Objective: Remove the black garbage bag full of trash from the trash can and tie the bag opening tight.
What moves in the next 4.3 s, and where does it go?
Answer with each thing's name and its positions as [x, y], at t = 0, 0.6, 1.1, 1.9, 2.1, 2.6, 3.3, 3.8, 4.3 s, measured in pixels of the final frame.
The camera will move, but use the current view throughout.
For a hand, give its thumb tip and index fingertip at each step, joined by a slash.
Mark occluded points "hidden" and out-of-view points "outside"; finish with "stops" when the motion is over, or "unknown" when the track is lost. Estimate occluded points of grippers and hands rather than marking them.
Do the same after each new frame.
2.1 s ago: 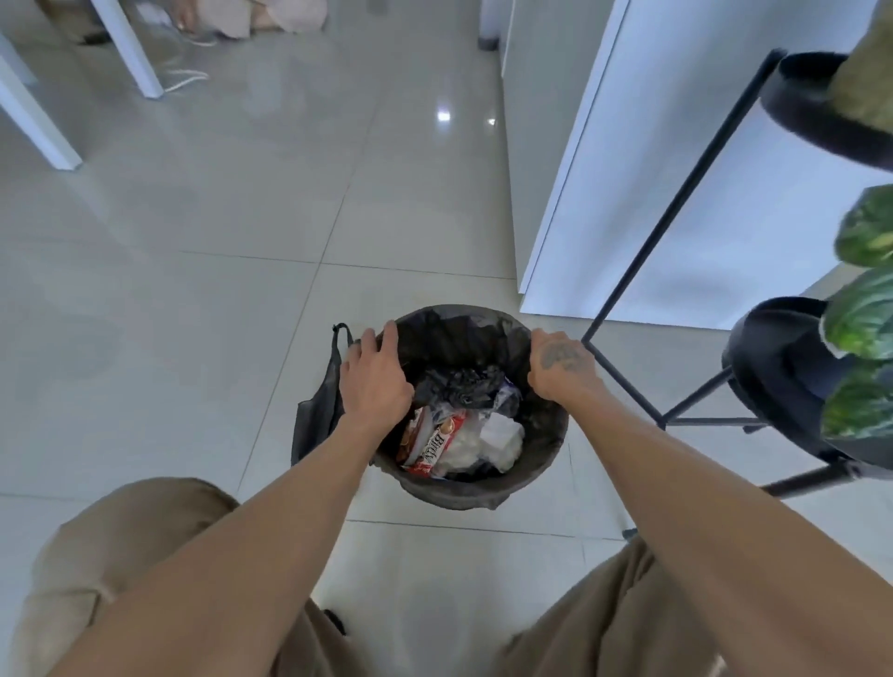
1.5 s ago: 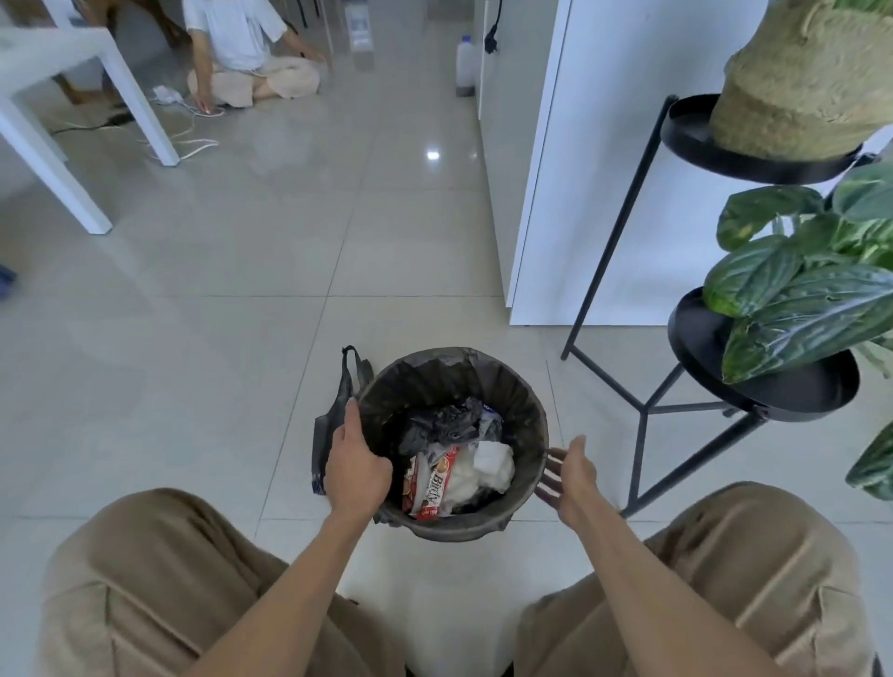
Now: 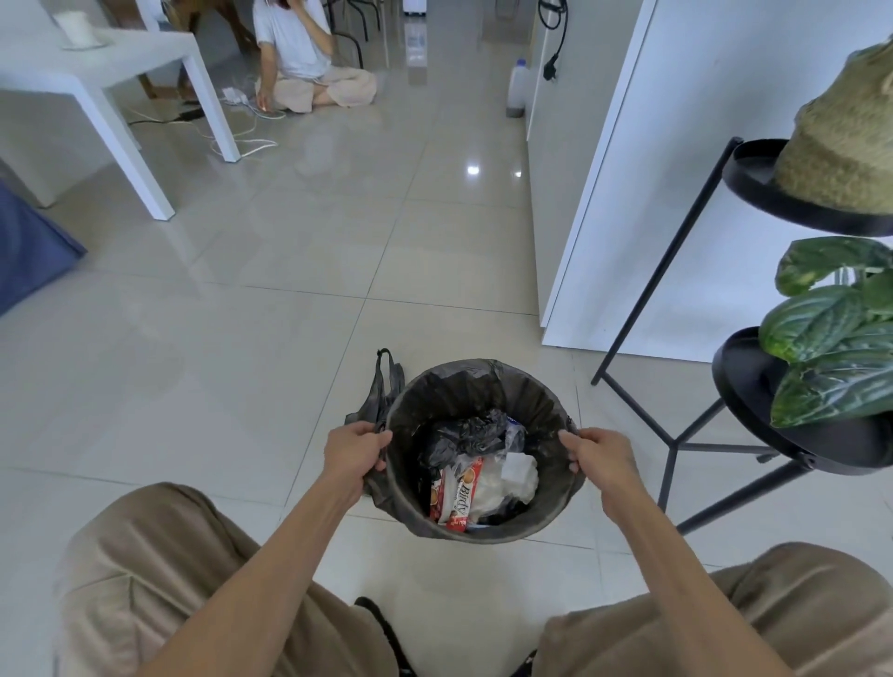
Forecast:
black garbage bag full of trash: [477, 452] [475, 457] [478, 463] [488, 457] [493, 454] [495, 454] [495, 457] [486, 458] [483, 471]
left hand: [387, 435]/[385, 436] [385, 442]/[390, 417] [389, 438]/[386, 440] [394, 339]/[408, 343] [410, 317]/[419, 328] [423, 324]/[422, 301] [466, 338]/[479, 269] [462, 346]/[473, 316] [477, 353]/[495, 353]
right hand: [562, 431]/[562, 439] [509, 397]/[514, 378] [560, 394]/[551, 391] [583, 348]/[572, 355] [571, 350]/[564, 360] [571, 328]/[562, 315] [531, 341]/[536, 277] [534, 343]/[553, 317] [538, 365]/[522, 356]

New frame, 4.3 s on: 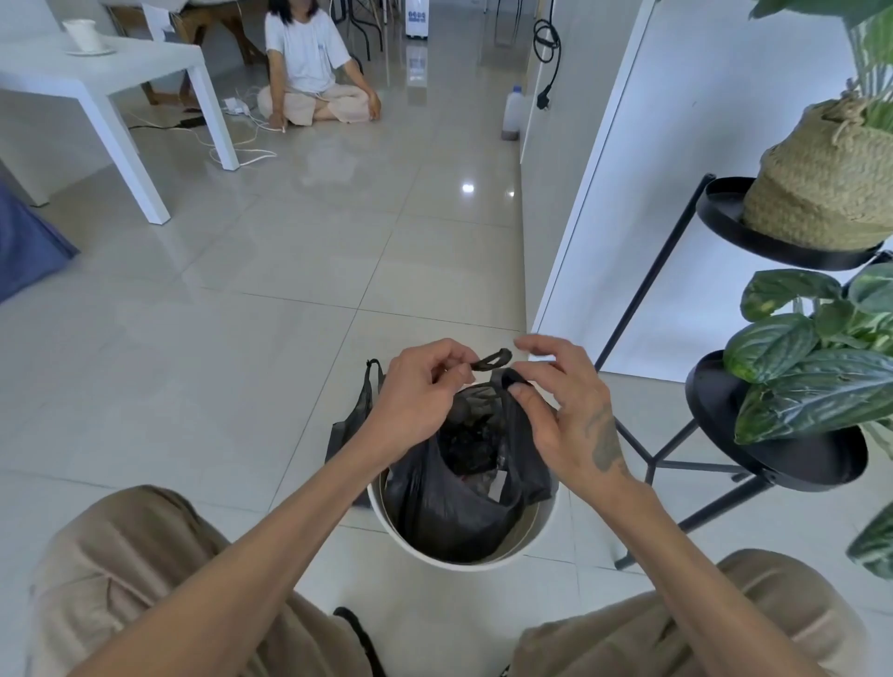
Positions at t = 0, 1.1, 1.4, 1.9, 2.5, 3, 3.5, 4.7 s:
black garbage bag full of trash: [465, 477] [473, 483] [478, 489] [480, 490] [480, 492] [467, 486] [481, 455] [484, 472]
left hand: [463, 366]/[480, 366] [449, 409]/[486, 408] [462, 421]/[483, 383] [465, 437]/[484, 401] [486, 431]/[487, 428] [442, 397]/[457, 413] [423, 321]/[430, 346] [467, 479]/[479, 413]
right hand: [519, 379]/[504, 369] [519, 373]/[516, 387] [523, 374]/[533, 359] [509, 394]/[500, 420] [504, 419]/[517, 439] [521, 411]/[535, 423] [562, 327]/[564, 336] [517, 472]/[564, 416]

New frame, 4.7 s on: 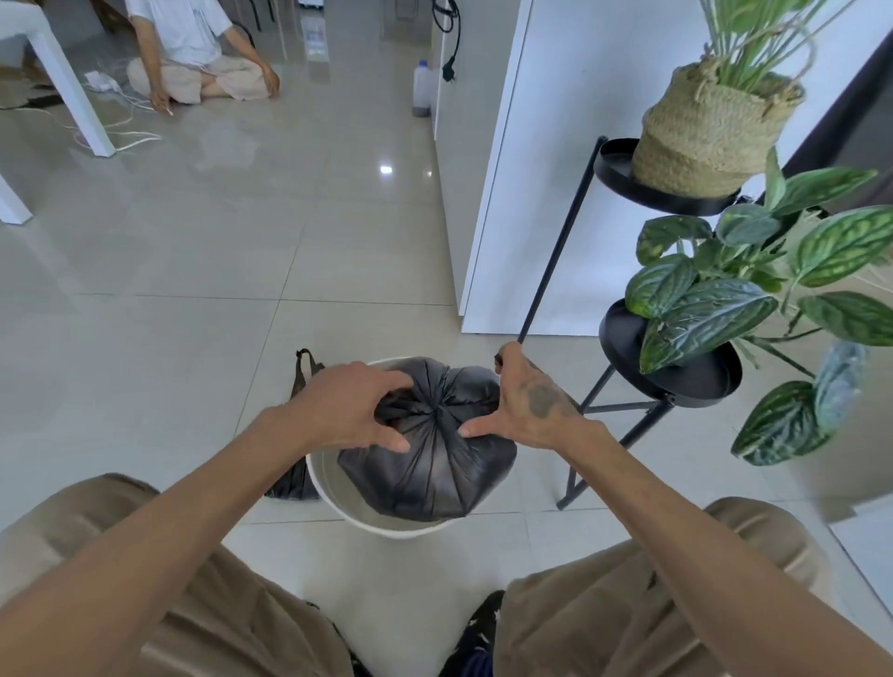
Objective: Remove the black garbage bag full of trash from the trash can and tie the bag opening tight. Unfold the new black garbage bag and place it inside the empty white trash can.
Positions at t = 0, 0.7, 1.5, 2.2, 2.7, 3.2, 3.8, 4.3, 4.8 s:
black garbage bag full of trash: [430, 441] [587, 514] [530, 535] [503, 519] stops
empty black garbage bag: [296, 454] [296, 454] [296, 454] [296, 454] [296, 454] [302, 430] [242, 387] [378, 327] [396, 362]
left hand: [411, 445]/[416, 381] [585, 482]/[574, 472] [524, 526]/[531, 511] [396, 423]/[399, 412] [271, 431]/[278, 436] [292, 474]/[293, 468] [253, 440]/[269, 424] [326, 406]/[355, 366] [403, 366]/[396, 366]
right hand: [459, 431]/[497, 372] [654, 504]/[637, 481] [579, 528]/[571, 502] [483, 441]/[481, 405] [471, 426]/[476, 389] [468, 430]/[473, 393] [479, 453]/[472, 400] [424, 363]/[432, 352] [401, 392]/[400, 369]

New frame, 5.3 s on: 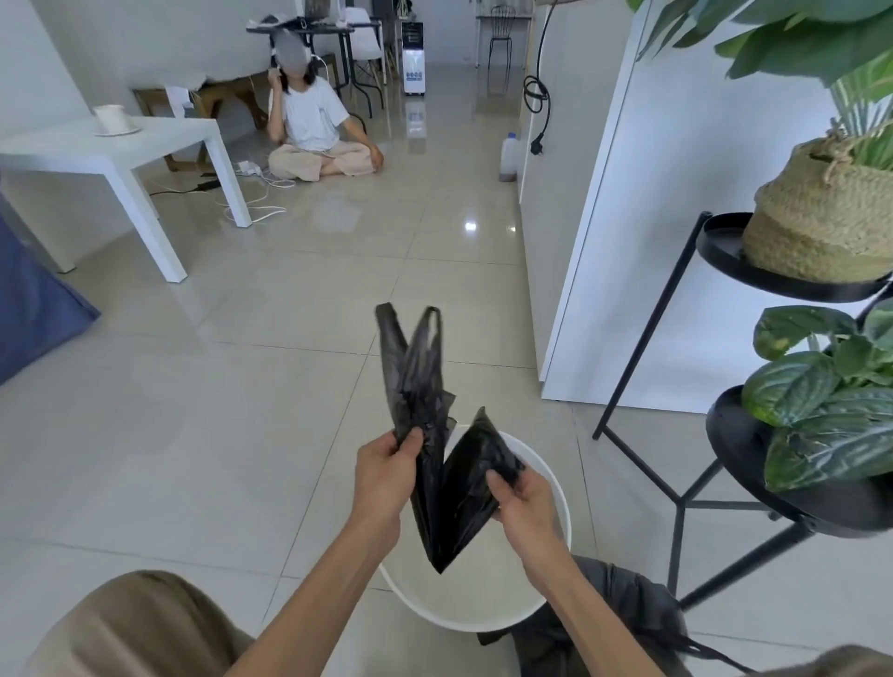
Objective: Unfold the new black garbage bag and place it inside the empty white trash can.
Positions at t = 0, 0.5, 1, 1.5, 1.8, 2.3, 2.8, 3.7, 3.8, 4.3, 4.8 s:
empty black garbage bag: [440, 454] [412, 442] [458, 447] [469, 466] [466, 465] [472, 482] [505, 510] [493, 493] [491, 492] [492, 505] [485, 514]
left hand: [419, 432]/[435, 435] [399, 423]/[415, 422] [448, 455]/[465, 441] [423, 464]/[435, 453] [429, 473]/[439, 459] [450, 533]/[458, 511] [489, 459]/[498, 472] [401, 517]/[399, 462] [395, 525]/[389, 473] [370, 528]/[354, 526] [480, 477]/[476, 457]
right hand: [489, 474]/[488, 445] [457, 537]/[485, 524] [467, 458]/[466, 466] [544, 420]/[546, 409] [508, 448]/[525, 433] [483, 455]/[495, 463] [513, 499]/[492, 484] [569, 538]/[585, 457] [582, 532]/[587, 453] [608, 490]/[563, 415] [566, 491]/[519, 429]

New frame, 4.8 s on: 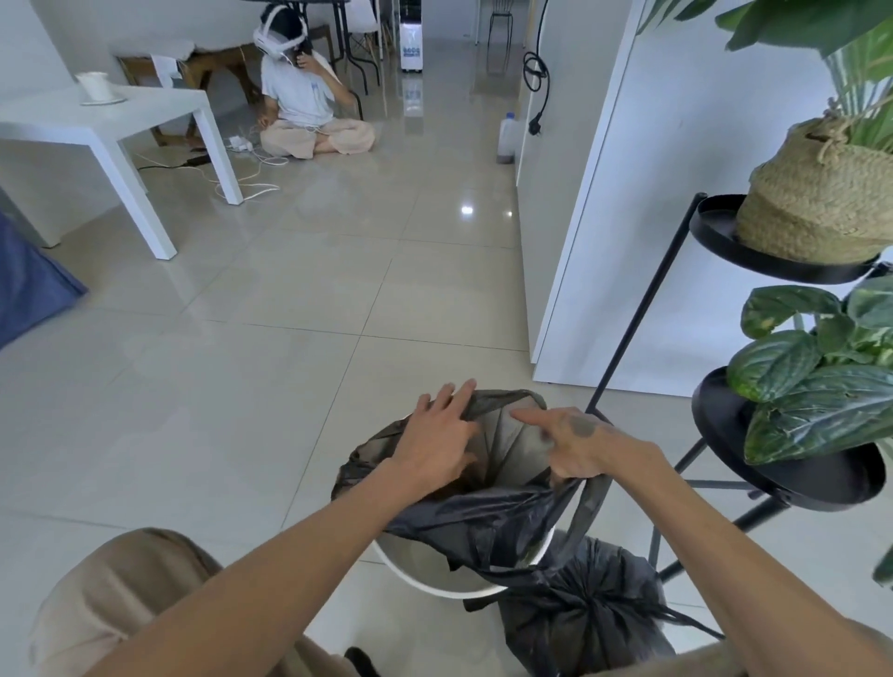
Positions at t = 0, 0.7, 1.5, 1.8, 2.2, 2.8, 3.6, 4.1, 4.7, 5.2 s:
empty black garbage bag: [474, 489] [447, 487] [456, 490] [459, 488] [468, 467] [466, 481] [465, 485] [461, 479] [454, 484] [454, 490]
left hand: [470, 453]/[467, 434] [427, 487]/[405, 415] [376, 455]/[433, 404] [384, 438]/[425, 412] [390, 481]/[402, 394] [390, 469]/[415, 417] [443, 423]/[434, 391] [421, 426]/[409, 399] [378, 480]/[374, 458] [384, 562]/[361, 541]
right hand: [554, 467]/[510, 406] [469, 497]/[496, 493] [518, 467]/[524, 438] [525, 464]/[533, 433] [555, 467]/[552, 409] [526, 465]/[531, 424] [511, 442]/[500, 401] [500, 433]/[506, 429] [541, 513]/[523, 487] [523, 582]/[527, 552]

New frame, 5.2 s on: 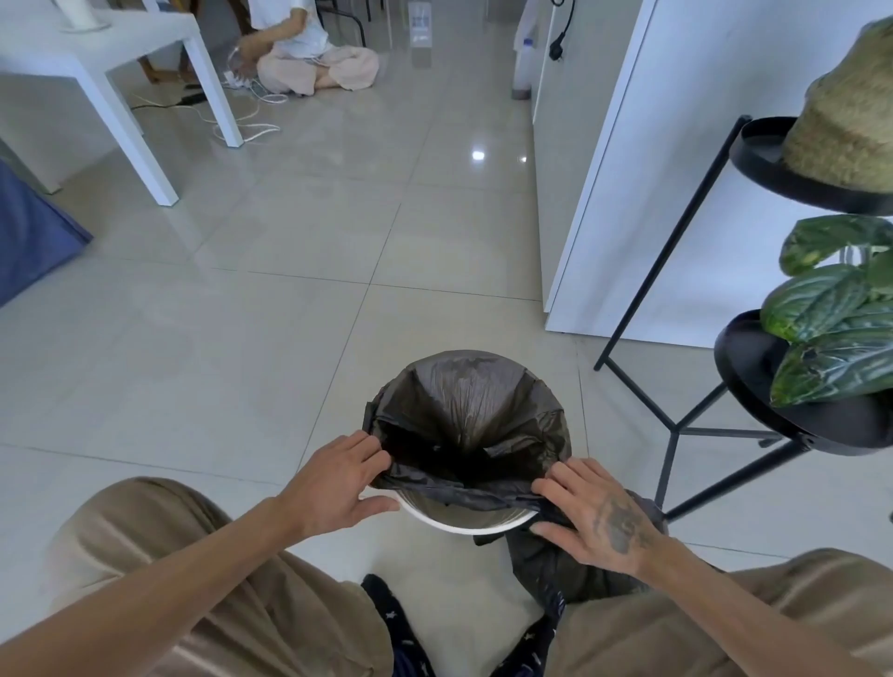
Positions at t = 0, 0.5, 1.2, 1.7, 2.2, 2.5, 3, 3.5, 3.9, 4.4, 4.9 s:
left hand: [399, 499]/[376, 479] [390, 506]/[382, 497] [409, 520]/[404, 486] [387, 409]/[368, 403] [363, 414]/[389, 422] [349, 426]/[359, 432] [330, 407]/[351, 413] [349, 399]/[362, 403] [361, 379]/[387, 382] [415, 381]/[403, 365] [434, 414]/[416, 386]
right hand: [535, 519]/[539, 492] [538, 515]/[551, 507] [538, 518]/[529, 518] [556, 442]/[577, 428] [563, 441]/[563, 447] [548, 449]/[566, 454] [509, 470]/[545, 489] [511, 391]/[544, 380] [540, 400]/[546, 402] [442, 446]/[438, 438] [471, 446]/[476, 418]

